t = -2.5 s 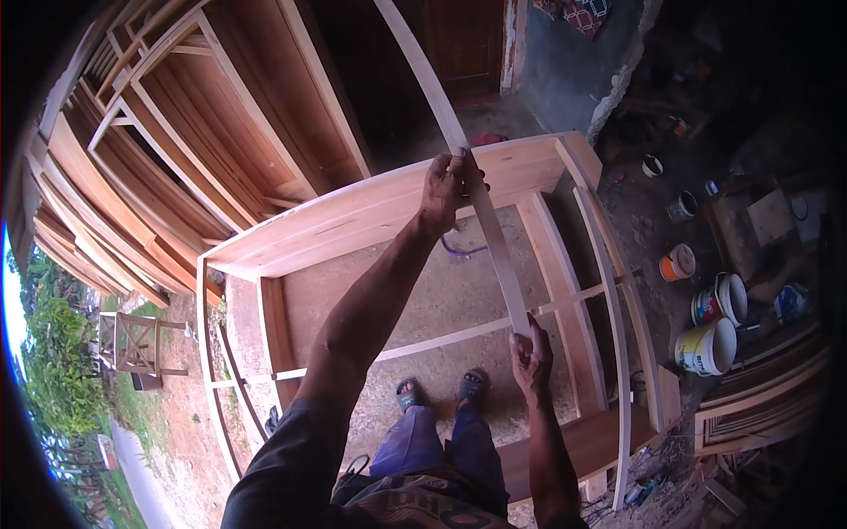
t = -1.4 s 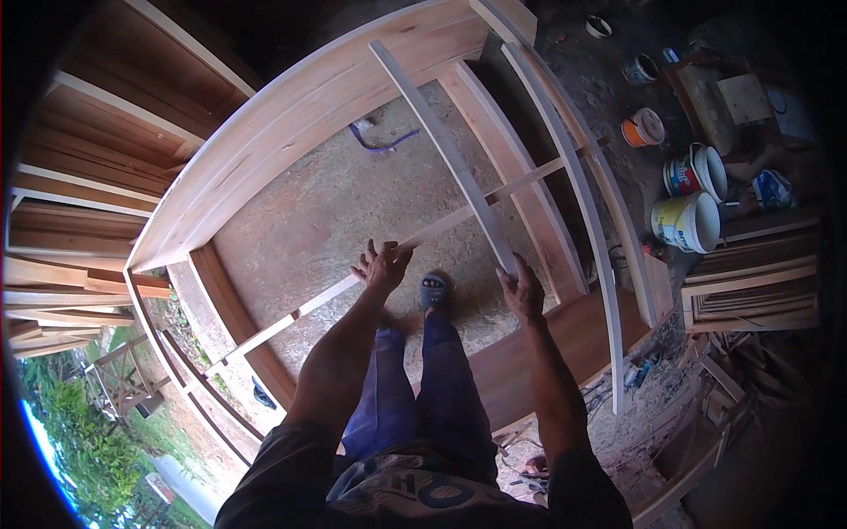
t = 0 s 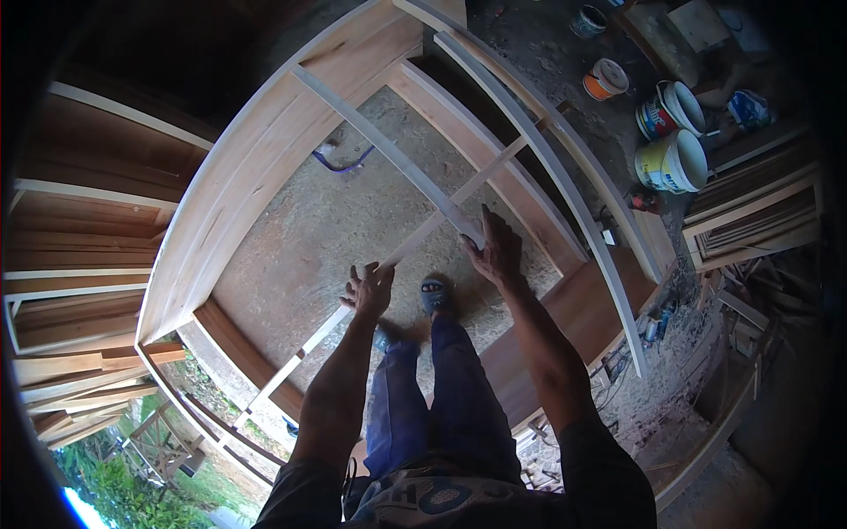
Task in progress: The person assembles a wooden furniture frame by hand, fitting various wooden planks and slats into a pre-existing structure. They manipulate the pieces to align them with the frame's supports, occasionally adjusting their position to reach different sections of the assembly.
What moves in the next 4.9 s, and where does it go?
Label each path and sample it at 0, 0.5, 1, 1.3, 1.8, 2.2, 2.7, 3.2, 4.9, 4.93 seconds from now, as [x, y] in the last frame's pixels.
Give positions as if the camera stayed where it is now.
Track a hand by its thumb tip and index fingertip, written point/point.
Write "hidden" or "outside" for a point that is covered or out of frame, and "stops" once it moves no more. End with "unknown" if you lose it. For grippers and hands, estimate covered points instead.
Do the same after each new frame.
pale notched wooden slat: [445, 205] [441, 208] [441, 208] [441, 208] [459, 192] [460, 192] [375, 248] stops
pale notched wooden slat: [533, 136] [540, 130] [419, 143] [267, 247] [228, 374] [290, 364] [309, 345] [310, 343] [256, 405] [257, 404]
left hand: [393, 270]/[375, 264] [403, 265]/[384, 258] [443, 321]/[422, 291] [368, 320]/[340, 302] [327, 434]/[326, 437] [396, 439]/[398, 436] [394, 409]/[398, 406] [392, 404]/[398, 407] [331, 446]/[334, 451] [331, 445]/[334, 450]
right hand: [472, 235]/[488, 207] [596, 243]/[611, 233] [435, 211]/[445, 210] [259, 226]/[275, 218] [502, 252]/[513, 231] [502, 230]/[515, 199] [343, 272]/[346, 248] [308, 325]/[319, 309] [248, 385]/[255, 380] [247, 383]/[255, 379]

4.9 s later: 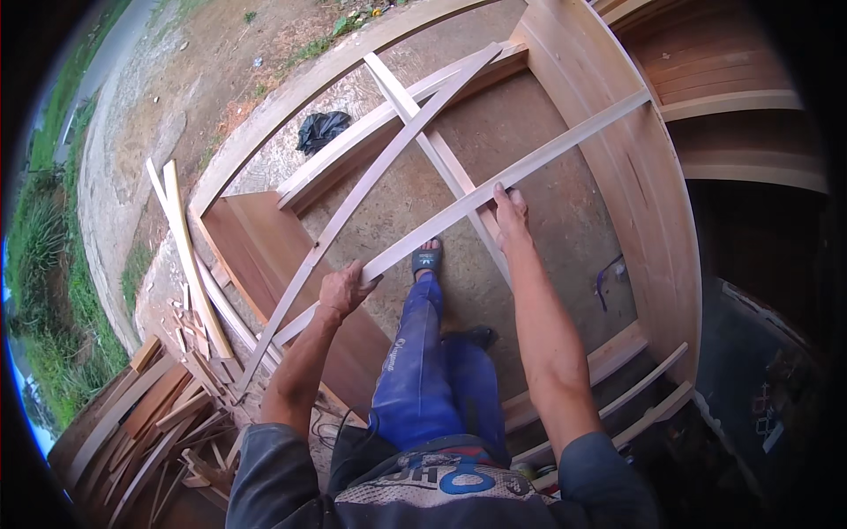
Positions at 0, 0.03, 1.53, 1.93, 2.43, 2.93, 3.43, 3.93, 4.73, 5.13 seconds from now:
pale notched wooden slat: [324, 239] [324, 239] [320, 247] [376, 289] [540, 375] [547, 370] [549, 354] [555, 340] [550, 335] [546, 333]
left hand: [377, 280]/[361, 274] [378, 279]/[361, 273] [322, 280]/[310, 271] [369, 329]/[360, 309] [455, 387]/[447, 369] [455, 395]/[446, 375] [465, 389]/[457, 368] [464, 379]/[458, 361] [475, 371]/[469, 355] [475, 368]/[469, 356]
right hand: [497, 183]/[492, 188] [498, 183]/[493, 186] [501, 264]/[515, 249] [469, 265]/[466, 252] [569, 326]/[564, 314] [570, 325]/[570, 314] [569, 309]/[573, 304] [565, 301]/[566, 301] [574, 289]/[578, 291] [574, 288]/[575, 290]

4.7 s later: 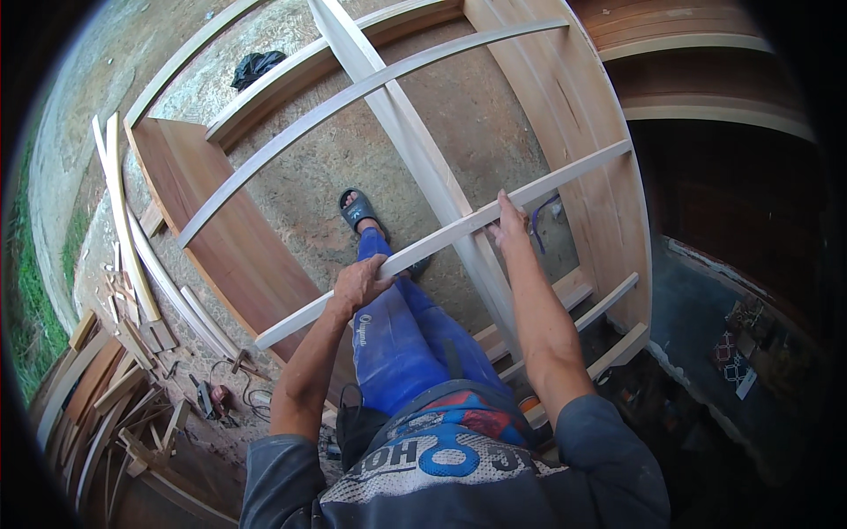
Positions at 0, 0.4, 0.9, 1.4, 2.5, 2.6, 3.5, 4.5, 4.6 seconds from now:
pale notched wooden slat: [472, 222] [468, 223] [468, 224] [471, 219] [469, 213] [474, 214] [420, 257] [424, 250] [429, 250]
left hand: [392, 279]/[385, 262] [392, 277]/[385, 264] [390, 281]/[382, 269] [378, 293]/[366, 282] [380, 285]/[367, 274] [381, 292]/[368, 266] [302, 336]/[272, 340] [299, 346]/[273, 335] [298, 346]/[274, 335]
right hand: [500, 190]/[506, 200] [500, 190]/[503, 201] [491, 195]/[495, 210] [499, 187]/[501, 200] [408, 233]/[427, 239] [413, 230]/[432, 236] [295, 343]/[293, 327] [289, 354]/[295, 338] [288, 356]/[294, 341]

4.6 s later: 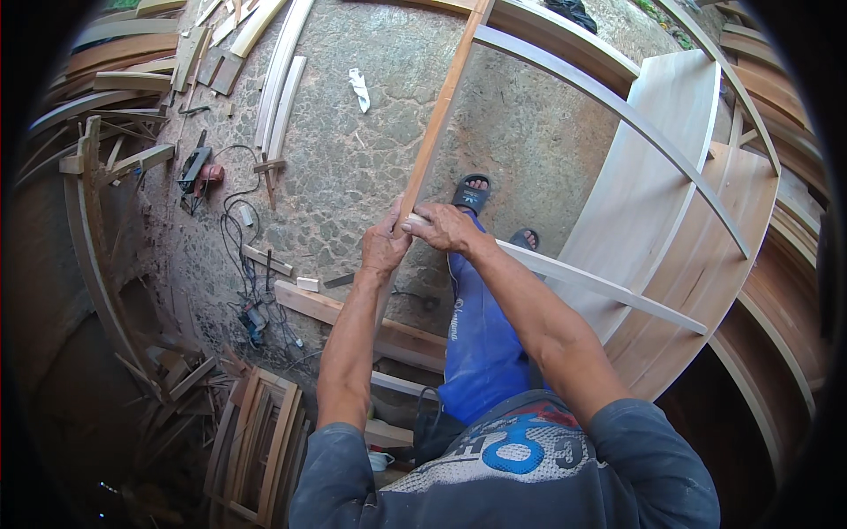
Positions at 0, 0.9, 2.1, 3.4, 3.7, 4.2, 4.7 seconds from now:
pale notched wooden slat: [633, 300] [604, 289] [602, 288] [593, 292] [606, 302] [602, 294] [613, 301]
left hand: [410, 230]/[399, 196] [416, 234]/[411, 219] [387, 219]/[379, 207] [475, 248]/[487, 226] [470, 251]/[447, 235] [401, 214]/[425, 208] [367, 212]/[399, 205]
right hand: [404, 231]/[414, 223] [611, 301]/[628, 299] [698, 334]/[690, 324] [413, 168]/[404, 157] [405, 158]/[411, 155] [398, 159]/[409, 156] [649, 249]/[656, 237]

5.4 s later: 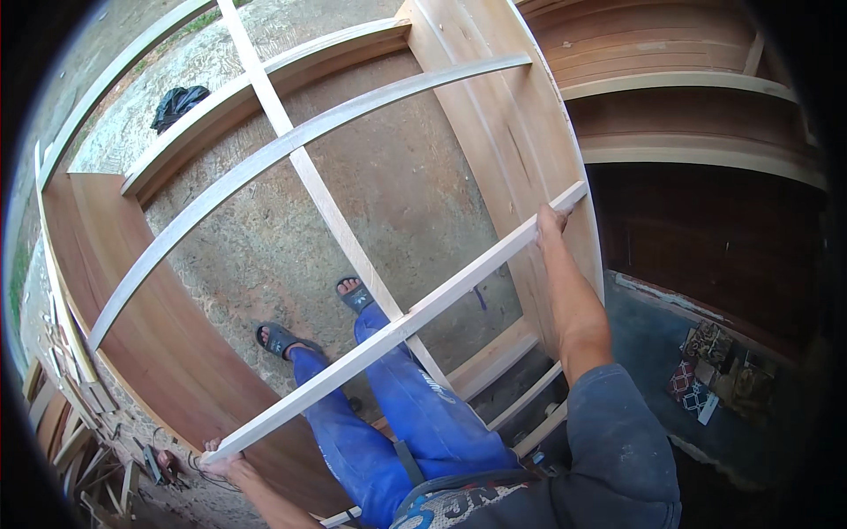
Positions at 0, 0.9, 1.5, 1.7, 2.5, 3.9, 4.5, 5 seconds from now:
pale notched wooden slat: [405, 327] [315, 396] [313, 395] [319, 394] [378, 336] [402, 324] [379, 346] [390, 343]
left hand: [196, 460]/[204, 445] [209, 432]/[210, 429] [213, 430]/[214, 429] [212, 427]/[214, 426] [207, 452]/[205, 427] [205, 443]/[211, 427] [220, 435]/[227, 410] [260, 471]/[268, 455]
right hand: [541, 207]/[573, 204] [162, 442]/[151, 437] [166, 440]/[163, 425] [167, 438]/[164, 424] [183, 441]/[174, 430] [447, 296]/[450, 290] [350, 383]/[350, 346] unknown

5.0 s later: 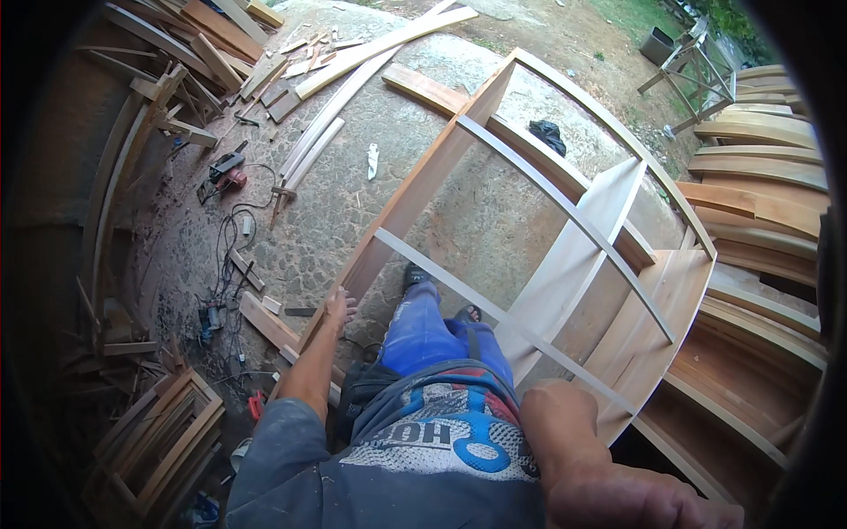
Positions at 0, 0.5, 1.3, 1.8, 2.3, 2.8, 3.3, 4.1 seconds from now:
left hand: [340, 286]/[348, 292] [345, 292]/[351, 297] [369, 264]/[362, 251] [365, 269]/[360, 264] stops

